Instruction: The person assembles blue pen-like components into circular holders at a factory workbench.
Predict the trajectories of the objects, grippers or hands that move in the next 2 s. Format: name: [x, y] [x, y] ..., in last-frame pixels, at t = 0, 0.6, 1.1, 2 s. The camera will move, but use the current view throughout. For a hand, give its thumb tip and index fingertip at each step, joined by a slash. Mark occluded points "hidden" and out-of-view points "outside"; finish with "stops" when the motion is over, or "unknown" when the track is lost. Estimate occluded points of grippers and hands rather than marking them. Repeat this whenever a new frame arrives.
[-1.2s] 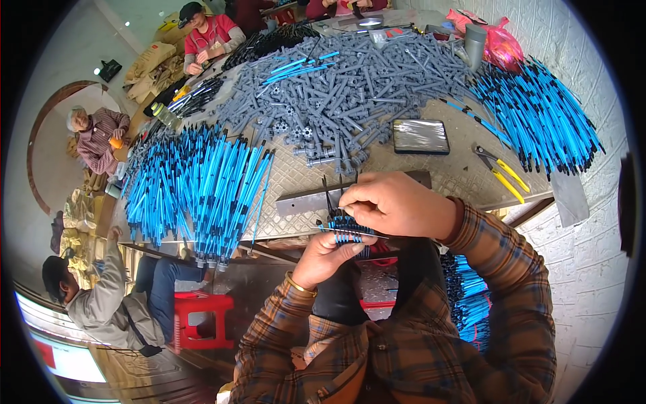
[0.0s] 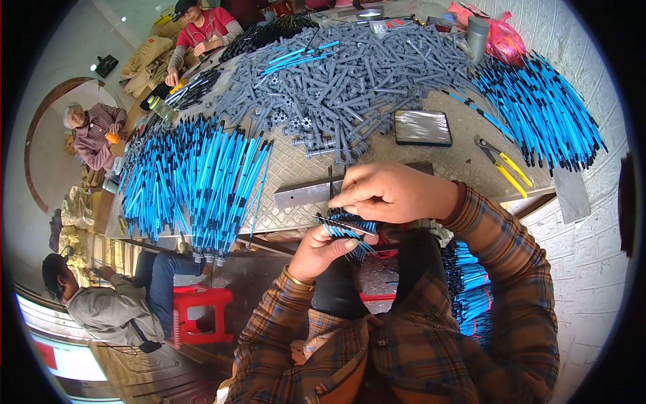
bundle of blue and black ribs: [348, 230] [348, 238] [346, 230] [350, 216]
thin metal wire: [348, 226] [348, 236] [343, 222] [334, 197]
left hand: [355, 242]/[365, 232] [358, 247]/[369, 237] [367, 245]/[377, 235] [366, 235]/[375, 225]
right hand: [357, 210]/[338, 206] [352, 219]/[343, 211] [341, 215]/[338, 207] [377, 194]/[377, 185]

